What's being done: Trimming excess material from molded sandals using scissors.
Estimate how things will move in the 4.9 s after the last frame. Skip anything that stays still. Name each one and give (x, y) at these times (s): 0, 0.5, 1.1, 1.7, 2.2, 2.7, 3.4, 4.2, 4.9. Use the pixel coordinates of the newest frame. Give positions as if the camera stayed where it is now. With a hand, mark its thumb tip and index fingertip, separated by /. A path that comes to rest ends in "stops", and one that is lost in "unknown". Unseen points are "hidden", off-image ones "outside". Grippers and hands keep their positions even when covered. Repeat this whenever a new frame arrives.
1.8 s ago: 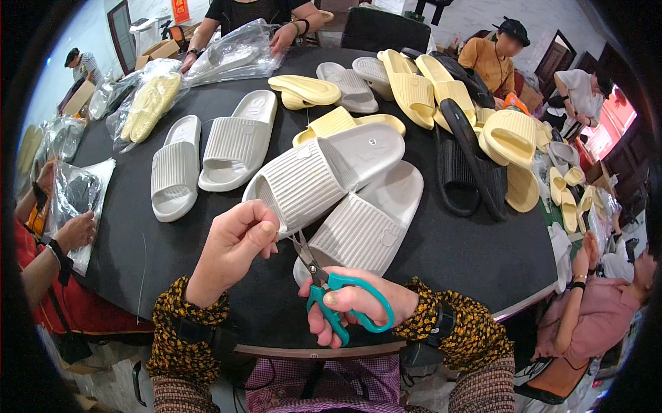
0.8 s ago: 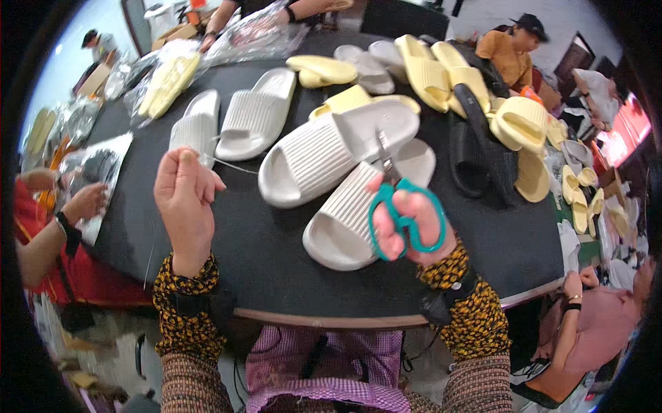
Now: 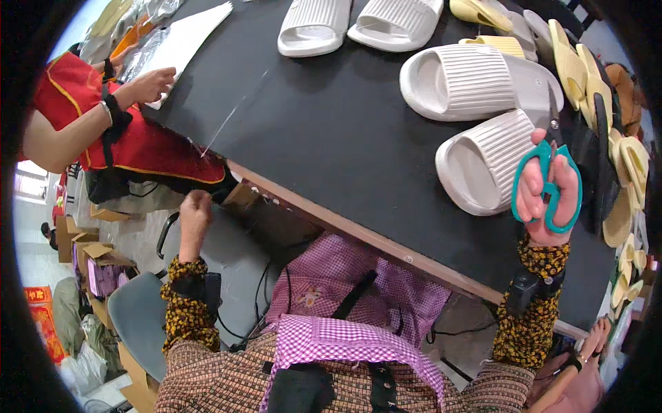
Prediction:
teal-handled scissors: (548, 170) (555, 173) (548, 171) (550, 171) (550, 171) (548, 171) (571, 163) (563, 153) (562, 152)
light grey ribbed sandal: (481, 83) (481, 83) (481, 83) (481, 83) (481, 83) (481, 83) (481, 83) (501, 78) (390, 132)
light grey ribbed sandal: (491, 160) (491, 160) (491, 160) (491, 160) (491, 160) (491, 160) (491, 160) (491, 160) (479, 172)
left hand: (207, 195)/(208, 197) (205, 242)/(205, 241) (240, 264)/(237, 266) (260, 232)/(260, 230) (287, 257)/(286, 258) (257, 251)/(265, 239) (265, 241)/(267, 230) (483, 141)/(514, 118) (465, 154)/(459, 117)
right hand: (562, 152)/(531, 127) (564, 152)/(539, 125) (562, 153)/(532, 125) (563, 152)/(532, 124) (564, 154)/(532, 126) (562, 152)/(528, 125) (580, 146)/(555, 125) (564, 143)/(550, 126) (564, 142)/(547, 127)

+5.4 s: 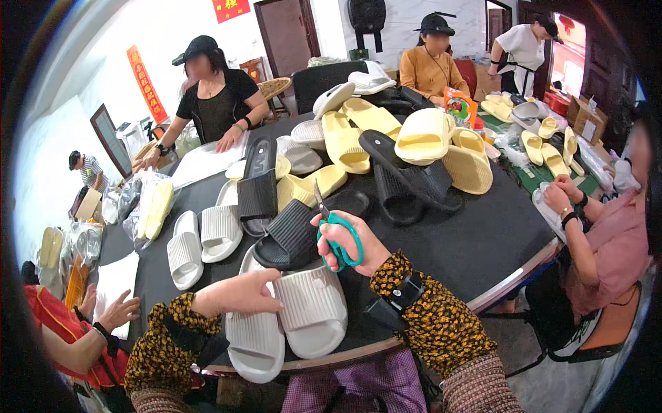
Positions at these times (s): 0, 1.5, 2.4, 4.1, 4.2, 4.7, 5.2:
teal-handled scissors: (333, 227) (314, 256) (310, 256) (323, 243) (325, 243) (340, 220) (357, 210)
light grey ribbed sandal: (254, 320) (196, 218) (189, 224) (250, 209) (252, 208) (259, 215) (284, 226)
light grey ribbed sandal: (310, 305) (246, 228) (258, 226) (269, 281) (271, 281) (269, 286) (276, 308)
left hand: (281, 308)/(277, 288) (225, 235)/(211, 212) (240, 245)/(207, 219) (246, 252)/(245, 238) (247, 254)/(246, 240) (247, 258)/(248, 244) (262, 294)/(259, 262)
right hand: (322, 226)/(315, 225) (304, 266)/(307, 236) (307, 265)/(310, 239) (320, 256)/(319, 228) (320, 257)/(319, 229) (323, 229)/(337, 205) (340, 217)/(346, 197)

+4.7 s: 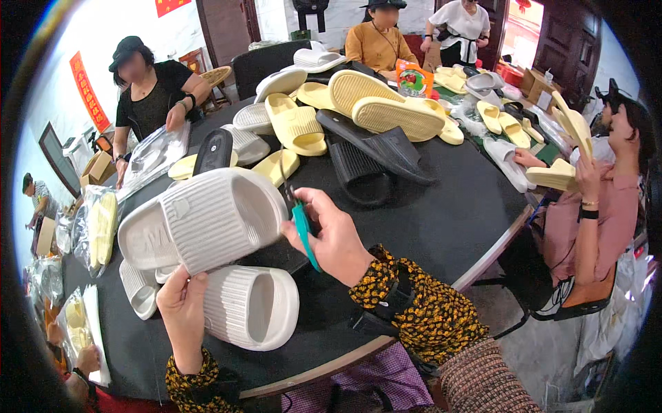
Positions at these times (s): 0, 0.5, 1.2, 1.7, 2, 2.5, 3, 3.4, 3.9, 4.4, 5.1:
teal-handled scissors: (299, 215) (316, 199) (342, 192) (340, 190) (341, 191) (344, 195) (328, 213) (328, 208) (315, 226) (392, 155) (339, 195)
light grey ribbed sandal: (205, 222) (235, 230) (273, 263) (271, 259) (272, 272) (279, 271) (282, 291) (284, 288) (274, 294) (307, 231) (416, 191)
light grey ribbed sandal: (233, 305) (246, 333) (176, 344) (185, 355) (172, 355) (193, 352) (214, 360) (214, 360) (221, 356) (261, 298) (395, 221)
left hand: (201, 277)/(199, 259) (227, 317)/(214, 280) (205, 384)/(215, 372) (210, 388)/(188, 362) (207, 393)/(201, 374) (210, 389)/(178, 340) (210, 394)/(178, 338) (208, 394)/(177, 338) (220, 397)/(185, 342) (243, 342)/(212, 284) (337, 243)/(328, 206)
right hand: (281, 229)/(293, 198) (298, 211)/(301, 186) (335, 210)/(324, 189) (333, 206)/(322, 188) (334, 210)/(323, 189) (337, 212)/(326, 191) (323, 235)/(311, 215) (323, 229)/(313, 208) (312, 242)/(302, 222) (373, 154)/(391, 140) (323, 196)/(341, 160)

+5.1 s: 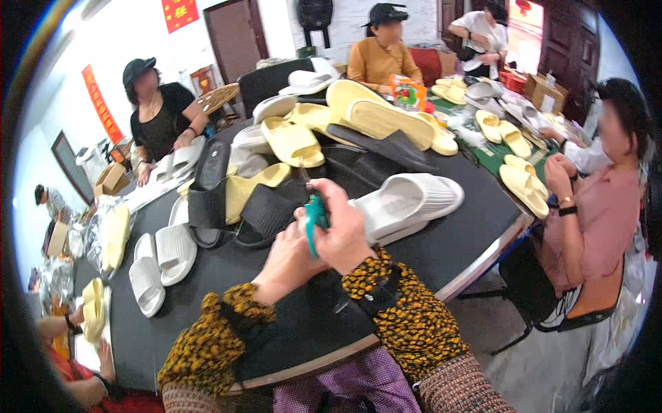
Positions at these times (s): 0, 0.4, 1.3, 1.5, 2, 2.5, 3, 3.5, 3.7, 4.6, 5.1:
teal-handled scissors: (313, 212) (321, 207) (305, 213) (306, 215) (305, 222) (337, 201) (368, 182) (323, 207) (308, 222) stops
light grey ribbed sandal: (398, 206) (415, 206) stops
light grey ribbed sandal: (374, 235) (360, 222) stops
black ribbed sandal: (209, 194) (209, 194) (258, 126) (276, 115) (299, 92) (392, 174) (372, 175) stops
black ribbed sandal: (269, 212) (269, 212) (286, 186) (298, 176) (348, 132) (405, 140) (362, 138) stops
yellow ribbed sandal: hidden hidden hidden hidden hidden (165, 210) (165, 210) (165, 210) (170, 212) (255, 250) (255, 250)
yellow ribbed sandal: hidden hidden hidden hidden hidden (190, 244) (190, 244) (190, 244) (190, 244) (190, 244) (215, 272)
left hand: (323, 256)/(314, 222) (288, 230)/(279, 202) (250, 102)/(242, 115) (269, 78)/(260, 95) (280, 51)/(276, 66) (394, 122)/(385, 107) (328, 204)/(327, 174) (178, 244)/(178, 236) (179, 232)/(183, 226) (221, 217)/(223, 199) (212, 248)/(210, 240)
right hand: (301, 213)/(314, 180) (305, 207)/(321, 180) (290, 215)/(306, 192) (290, 220)/(305, 192) (288, 228)/(299, 199) (301, 220)/(295, 210) (365, 168)/(372, 150) (313, 203)/(312, 188) (295, 226)/(293, 209) (294, 224)/(293, 207) (293, 229)/(291, 214)

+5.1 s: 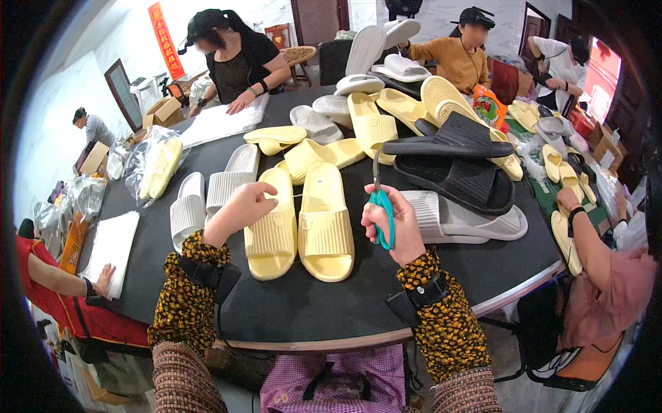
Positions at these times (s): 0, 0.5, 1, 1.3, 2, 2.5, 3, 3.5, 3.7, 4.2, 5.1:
teal-handled scissors: (381, 204) (378, 206) (378, 206) (377, 205) (380, 203) (377, 202) (376, 203) (371, 205) (373, 204) (370, 205) (367, 205)
yellow ribbed sandal: (326, 221) (331, 225) (332, 221) (321, 228) (300, 221) (300, 221) (300, 221) (300, 221) (300, 221) (300, 221) (312, 243)
yellow ribbed sandal: (271, 227) (276, 240) (282, 249) (289, 279) (296, 280) (299, 279) (291, 217) (309, 199) (309, 185) (312, 171) (298, 182)
left hand: (273, 203)/(272, 194) (306, 226)/(309, 207) (315, 235)/(306, 226) (303, 248)/(303, 248) (274, 261)/(270, 227) (280, 307)/(285, 288) (272, 191)/(281, 173) (297, 242)/(295, 238) (287, 228)/(290, 206) (289, 201)/(287, 190) (297, 227)/(304, 201)

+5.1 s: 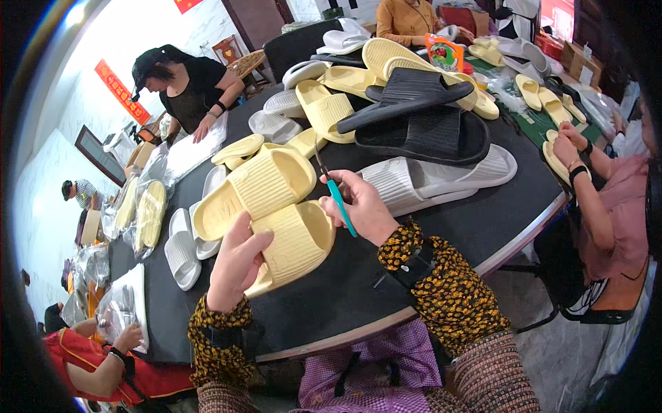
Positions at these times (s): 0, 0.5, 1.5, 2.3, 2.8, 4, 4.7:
teal-handled scissors: (334, 192) (289, 222) (293, 248) (294, 231) (294, 228) (292, 222) (295, 219)
yellow ribbed sandal: (290, 246) (229, 241) (237, 243) (246, 254) stops
yellow ribbed sandal: (254, 192) (183, 214) (203, 207) (222, 204) (228, 204) stops
left hand: (270, 235)/(272, 207) (215, 235)/(209, 219) (228, 243)/(218, 216) (235, 239)/(234, 221) (239, 240)/(240, 223) (245, 243)/(243, 224) (246, 243)/(245, 225)
right hand: (322, 199)/(324, 179) (280, 233)/(274, 198) (289, 258)/(290, 230) (296, 241)/(294, 214) (293, 237)/(294, 211) (285, 233)/(292, 203) (287, 227)/(293, 203)

